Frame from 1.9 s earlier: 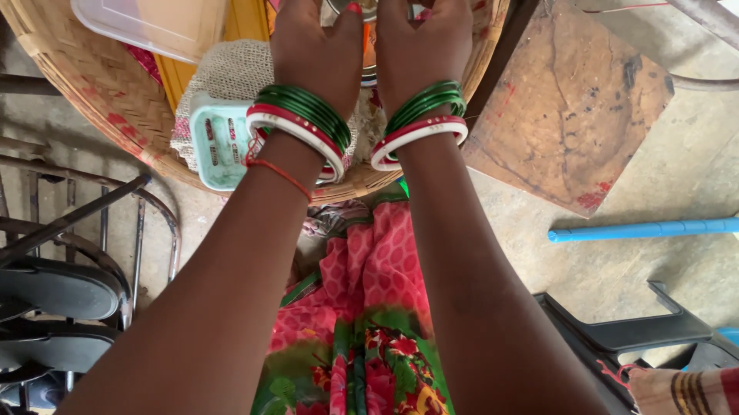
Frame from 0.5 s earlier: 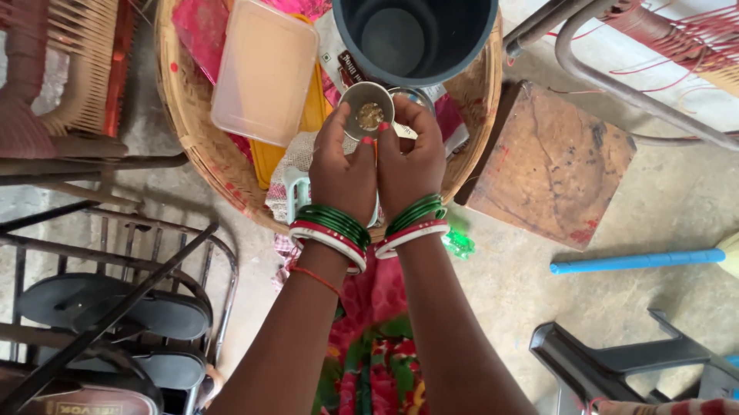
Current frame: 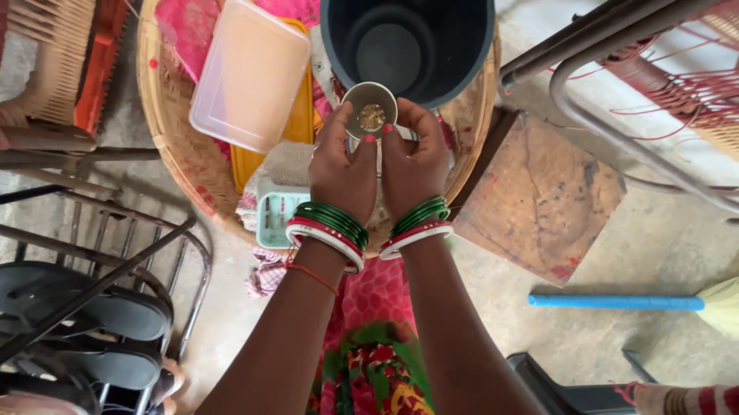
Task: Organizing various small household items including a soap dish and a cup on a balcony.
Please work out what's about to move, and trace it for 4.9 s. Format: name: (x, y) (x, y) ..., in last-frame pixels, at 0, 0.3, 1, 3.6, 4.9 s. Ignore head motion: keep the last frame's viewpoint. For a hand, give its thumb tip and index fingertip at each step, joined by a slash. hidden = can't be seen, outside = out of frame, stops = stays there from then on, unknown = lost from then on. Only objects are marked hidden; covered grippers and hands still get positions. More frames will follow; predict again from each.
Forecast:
small orange cup: (369, 111) (383, 105) (386, 93) hidden (373, 52)
left hand: (369, 138)/(347, 103) (389, 128)/(366, 95) (378, 111)/(360, 74) (391, 32)/(390, 44) (377, 36)/(383, 38)
right hand: (389, 125)/(395, 105) (409, 115)/(413, 98) (401, 99)/(412, 79) (443, 123)/(432, 127) (377, 41)/(371, 39)

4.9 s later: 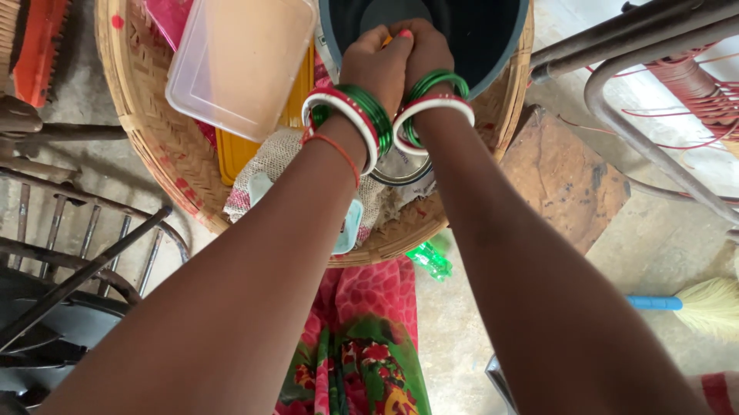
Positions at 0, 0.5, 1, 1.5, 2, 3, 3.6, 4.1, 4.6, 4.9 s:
left hand: (408, 31)/(411, 32) (414, 55)/(416, 41) (410, 115)/(400, 91) (417, 179)/(409, 157) (408, 192)/(397, 172) (439, 215)/(432, 200) (456, 245)/(456, 240) (480, 263)/(475, 254) (493, 280)/(489, 275) (488, 275)/(483, 264)
right hand: (401, 34)/(392, 30) (401, 57)/(400, 40) (402, 124)/(402, 104) (411, 181)/(412, 169) (472, 212)/(469, 194) (480, 225)/(479, 208) (464, 254)/(462, 242) (500, 260)/(499, 250) (498, 266)/(498, 255) (492, 274)/(492, 264)

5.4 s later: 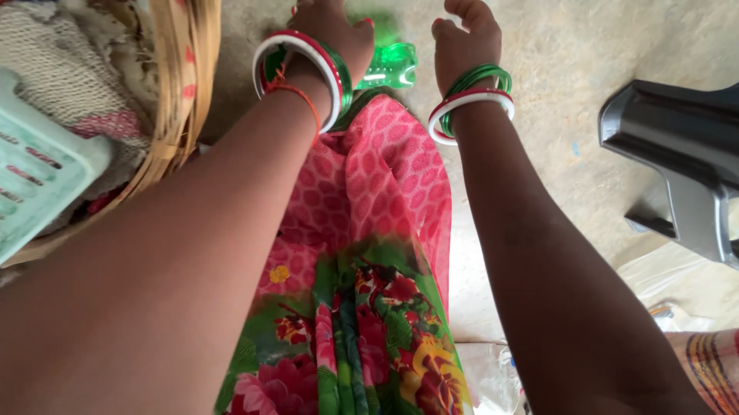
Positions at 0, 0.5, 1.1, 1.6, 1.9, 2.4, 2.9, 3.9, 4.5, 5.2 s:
green plastic bottle with blue cap: (379, 66) (379, 66) (371, 52) (361, 56) (368, 66) (369, 41) (388, 73) (206, 166) (182, 244) outside
left hand: (365, 19)/outside (376, 30)/outside (357, 76)/(355, 27) (328, 79)/(322, 32) (359, 106)/(325, 55) (392, 66)/(352, 79) (398, 83)/(382, 129) (75, 57)/(113, 22) (71, 232)/(108, 177) outside
right hand: (440, 20)/(447, 5) (436, 29)/(446, 10) (411, 43)/(422, 24) (396, 38)/(411, 14) (399, 35)/(413, 17) (390, 28)/(404, 13) (387, 27)/(430, 9) outside/(146, 3) (6, 311)/(97, 191) unknown

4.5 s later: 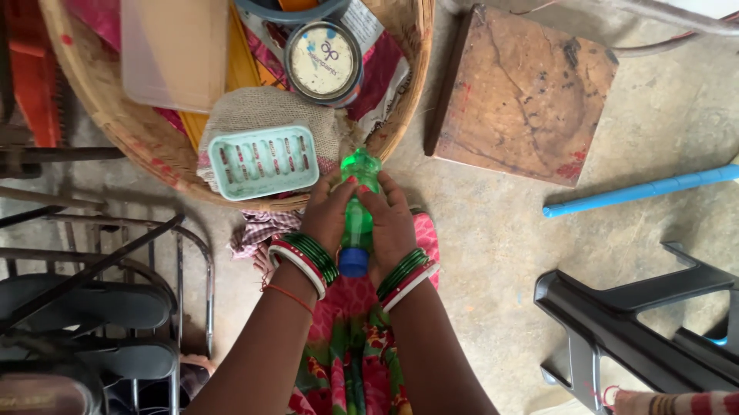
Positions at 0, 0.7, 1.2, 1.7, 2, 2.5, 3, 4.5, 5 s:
green plastic bottle with blue cap: (358, 210) (339, 196) (243, 179) (145, 170) (158, 162) (225, 21) outside outside outside
dark grey plastic bucket: (291, 9) (291, 9) (291, 9) (291, 9) (291, 9) (291, 9) (291, 9) outside outside
left hand: (349, 181)/(348, 169) (316, 162)/(310, 151) (217, 150)/(232, 139) (112, 134)/(145, 124) (129, 142)/(160, 131) (209, 36)/(221, 28) outside outside outside
right hand: (364, 190)/(375, 172) (339, 175)/(348, 146) (218, 163)/(250, 137) (86, 153)/(138, 122) (118, 148)/(157, 119) (210, 19)/outside outside outside outside/(290, 11)

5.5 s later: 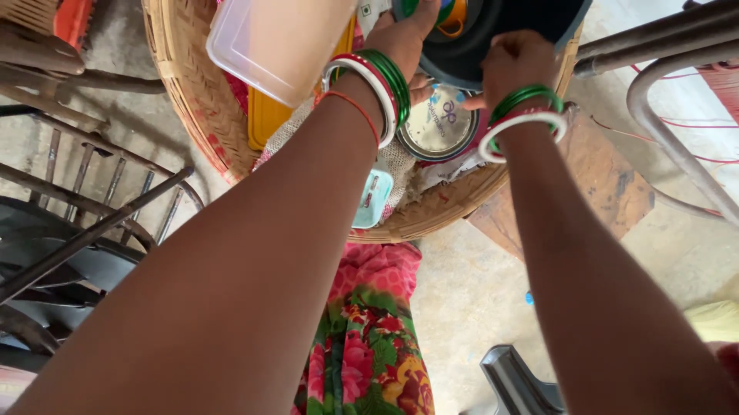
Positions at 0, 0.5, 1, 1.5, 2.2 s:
dark grey plastic bucket: (497, 23) (484, 21) outside stops
left hand: outside/(409, 7) (408, 6)/(374, 10) (379, 27)/(369, 38) (310, 31)/(324, 42) unknown
right hand: (495, 44)/(491, 38) (467, 48)/(466, 38) (425, 60)/(424, 42) (400, 66)/(394, 31) unknown

